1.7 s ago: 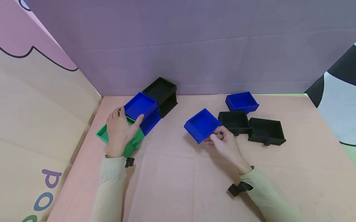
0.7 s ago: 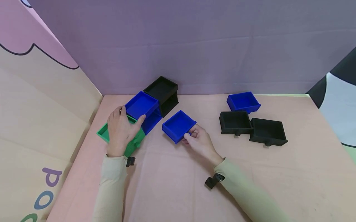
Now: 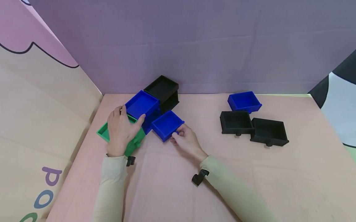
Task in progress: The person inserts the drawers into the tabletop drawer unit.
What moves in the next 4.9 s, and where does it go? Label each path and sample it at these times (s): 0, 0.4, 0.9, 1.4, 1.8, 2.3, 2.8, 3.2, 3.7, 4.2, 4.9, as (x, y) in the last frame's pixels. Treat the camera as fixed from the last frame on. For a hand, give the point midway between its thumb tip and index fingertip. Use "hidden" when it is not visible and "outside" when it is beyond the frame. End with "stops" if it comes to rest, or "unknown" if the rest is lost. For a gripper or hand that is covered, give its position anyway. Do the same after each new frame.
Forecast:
blue plastic drawer: (167, 125) (162, 125) (158, 125) (159, 126) (159, 126) (160, 126) (158, 126) (158, 126) stops
right hand: (181, 133) (177, 132) (173, 133) (175, 133) (176, 133) (176, 132) (173, 132) (174, 134) (175, 129) stops

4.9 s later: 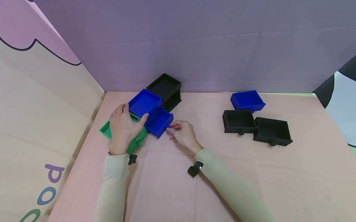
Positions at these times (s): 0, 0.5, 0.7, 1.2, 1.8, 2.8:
right hand: (175, 128) (172, 126) (171, 126) (167, 123) (167, 122) (193, 120)

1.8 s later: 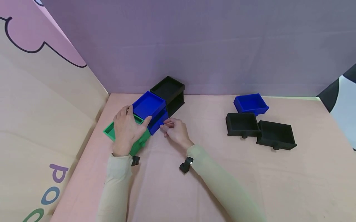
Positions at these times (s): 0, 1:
right hand: (170, 124) (196, 123)

